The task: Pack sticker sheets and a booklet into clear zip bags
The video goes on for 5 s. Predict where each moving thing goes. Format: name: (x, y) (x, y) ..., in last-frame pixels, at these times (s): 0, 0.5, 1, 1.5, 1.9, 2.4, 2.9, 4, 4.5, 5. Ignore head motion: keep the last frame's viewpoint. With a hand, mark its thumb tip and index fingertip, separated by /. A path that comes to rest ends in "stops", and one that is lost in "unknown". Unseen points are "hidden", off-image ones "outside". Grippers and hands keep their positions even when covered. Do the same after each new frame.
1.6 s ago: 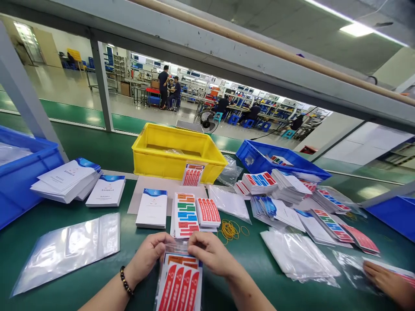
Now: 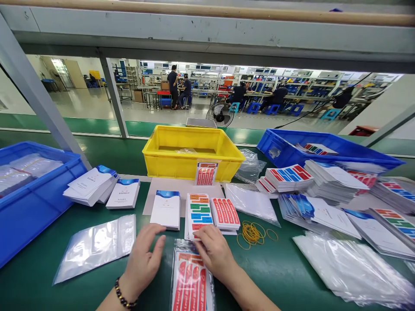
clear zip bag filled with stickers: (191, 280) (189, 281) (188, 288) stops
clear zip bag: (98, 246) (98, 246) (114, 261) (156, 257) (159, 264) (161, 267) (156, 286) hidden hidden hidden
white and blue booklet: (166, 208) (166, 208) (166, 208) (166, 208) (166, 208) (166, 208) (166, 208) (163, 238) (189, 270) (187, 263)
multicolour sticker sheet: (200, 213) (200, 213) (200, 213) (200, 213) (200, 213) (200, 213) (200, 213) (200, 213) (200, 216) (207, 233)
left hand: (163, 237)/(166, 230) (114, 241)/(105, 252) (139, 250)/(135, 263) (172, 237)/(172, 253) (178, 248)/(170, 263) (168, 239)/(164, 255) (154, 262)/(150, 274) (150, 230)/(169, 243) (178, 280)/(192, 283) (185, 232)/(197, 244)
right hand: (198, 240)/(192, 240) outside/(161, 266) (172, 269)/(164, 257) (179, 257)/(169, 241) (180, 248)/(184, 264) (179, 259)/(171, 253) (172, 262)/(172, 261) (167, 255)/(167, 260) (205, 201)/(204, 198) (215, 203)/(219, 210)

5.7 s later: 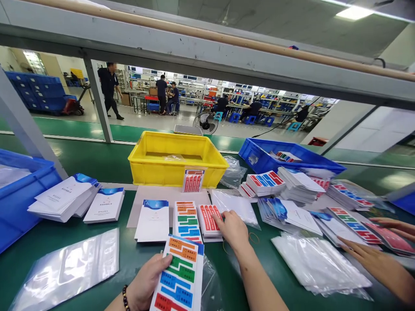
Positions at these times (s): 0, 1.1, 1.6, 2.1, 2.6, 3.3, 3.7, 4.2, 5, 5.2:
clear zip bag: (209, 283) hidden (179, 291) (179, 298) (181, 299) (181, 303) (184, 304) (188, 299) (177, 291) (174, 292)
multicolour sticker sheet: (178, 276) (185, 246) (206, 209) (191, 222) (198, 217) (191, 224) (195, 222) (206, 212) hidden hidden
red sticker sheet: (209, 218) (173, 259) (193, 226) (184, 245) (189, 239) (187, 248) (191, 247) (197, 235) (205, 306) (202, 299)
left hand: (177, 253)/(186, 262) (174, 251)/(179, 249) (176, 277)/(177, 287) (177, 265)/(177, 274) (176, 267)/(175, 276) (175, 265)/(175, 273) (178, 271)/(179, 279) (176, 271)/(172, 278) (173, 286)/(170, 283) (171, 279)/(168, 286)
right hand: (217, 214)/(220, 218) (187, 242)/(188, 236) (206, 220)/(206, 213) (195, 230)/(195, 225) (198, 230)/(199, 226) (196, 234)/(199, 234) (199, 233)/(202, 232) (206, 223)/(206, 216) (202, 294)/(203, 295) (204, 270)/(202, 265)

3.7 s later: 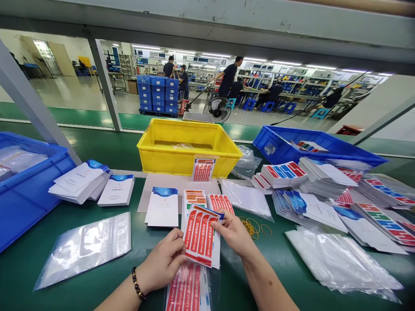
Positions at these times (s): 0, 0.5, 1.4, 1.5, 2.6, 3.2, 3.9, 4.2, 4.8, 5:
clear zip bag: (193, 285) (197, 281) (186, 273) (182, 274) (187, 285) (186, 277) stops
multicolour sticker sheet: (205, 211) (217, 201) hidden hidden (188, 220) hidden hidden hidden hidden hidden
red sticker sheet: (200, 234) (206, 222) (214, 289) (211, 283) (186, 246) (183, 281) stops
left hand: (187, 255)/(187, 262) (185, 255)/(181, 261) (182, 268)/(179, 266) (180, 262)/(177, 267) (184, 243)/(180, 249) (185, 241)/(177, 246) (182, 242)/(175, 240) (184, 241)/(175, 246) (182, 238)/(172, 244) (184, 239)/(175, 246)
right hand: (209, 221)/(211, 220) (217, 212)/(216, 205) (211, 279)/(212, 279) (214, 257)/(211, 252) unknown

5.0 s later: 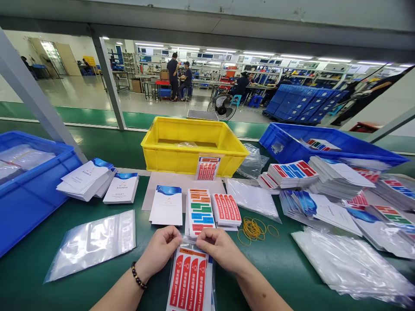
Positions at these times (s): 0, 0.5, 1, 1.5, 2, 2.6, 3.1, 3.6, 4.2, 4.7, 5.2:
clear zip bag: (191, 276) (188, 282) (190, 281) (190, 280) (191, 292) stops
red sticker sheet: (188, 280) (185, 287) (186, 286) (184, 285) (187, 293) stops
clear zip bag: (95, 244) (95, 244) (95, 244) (92, 246) (96, 259) (147, 276) (160, 274) (159, 282) (158, 288) (221, 279) (221, 279)
white and blue booklet: (167, 204) (167, 204) (167, 204) (167, 204) (167, 204) (167, 204) (167, 204) (167, 204) (166, 207) (167, 258) (200, 267)
left hand: (188, 239)/(179, 244) (190, 246)/(185, 252) (174, 257)/(179, 248) (114, 237)/(110, 246) (130, 249)/(123, 266) (168, 250)/(161, 267) (171, 258)/(163, 272) (163, 256)/(165, 257) (163, 262)/(158, 274) (164, 259)/(174, 253) (198, 273)/(207, 267)
right hand: (196, 242)/(201, 250) (191, 246)/(191, 254) (191, 257)/(183, 246) outside/(166, 268) (162, 262)/(156, 269) (169, 263)/(164, 260) (181, 246)/(181, 259) (176, 263)/(169, 269) (172, 224)/(167, 222) (204, 203)/(200, 202) (218, 190)/(218, 196)

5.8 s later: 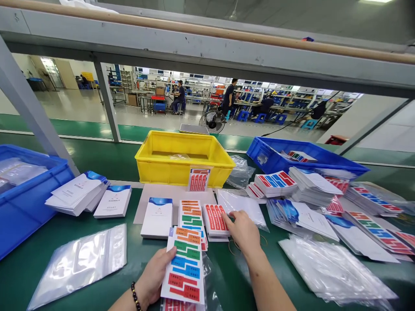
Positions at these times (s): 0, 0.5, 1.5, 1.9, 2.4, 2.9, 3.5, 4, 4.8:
clear zip bag: (211, 289) (211, 289) hidden hidden (184, 285) (182, 295) (182, 295) (182, 298) (182, 291)
multicolour sticker sheet: (185, 264) (183, 262) (187, 289) (184, 292) (210, 207) (197, 222) (203, 218) (185, 231) hidden
red sticker sheet: (216, 218) (217, 216) (182, 259) (183, 259) (200, 226) (190, 244) (194, 239) (183, 256) (179, 293)
left hand: (183, 245)/(187, 253) (182, 244)/(186, 252) (183, 254)/(188, 256) (186, 259)/(190, 261) (179, 269)/(182, 275) (180, 265)/(181, 273) (181, 268)/(180, 275) (179, 256)/(178, 264) (180, 253)/(175, 260)
right hand: (224, 214)/(226, 217) (225, 216)/(227, 222) (197, 237)/(198, 235) (197, 236)/(201, 234) (209, 224)/(208, 219) (201, 233)/(198, 228) (204, 232)/(204, 227) unknown

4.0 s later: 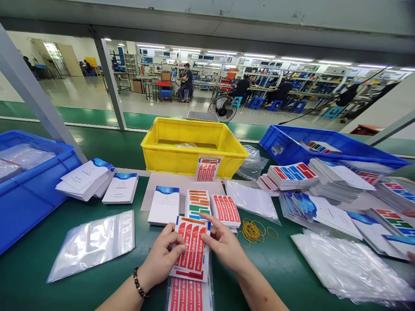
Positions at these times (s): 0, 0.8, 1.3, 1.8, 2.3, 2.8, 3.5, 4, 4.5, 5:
clear zip bag: (189, 287) (189, 279) (188, 283) (190, 276) (187, 276) (186, 293) stops
red sticker sheet: (191, 246) (187, 283) (184, 289) (184, 286) (179, 294) outside stops
clear zip bag: (95, 244) (95, 244) (95, 244) (95, 244) (97, 244) (152, 269) (152, 274) (156, 271) (152, 288) (154, 283)
white and blue booklet: (165, 205) (165, 205) (165, 205) (165, 205) (165, 205) (165, 205) (165, 205) (165, 205) (165, 205) (161, 228)
left hand: (186, 245)/(185, 252) (187, 242)/(181, 248) (190, 249)/(186, 258) (141, 238)/(147, 227) (105, 243)/(99, 251) (155, 259)/(152, 274) (171, 254)/(163, 272) (164, 242)/(157, 260) (148, 266)/(149, 277) (145, 235)/(160, 251)

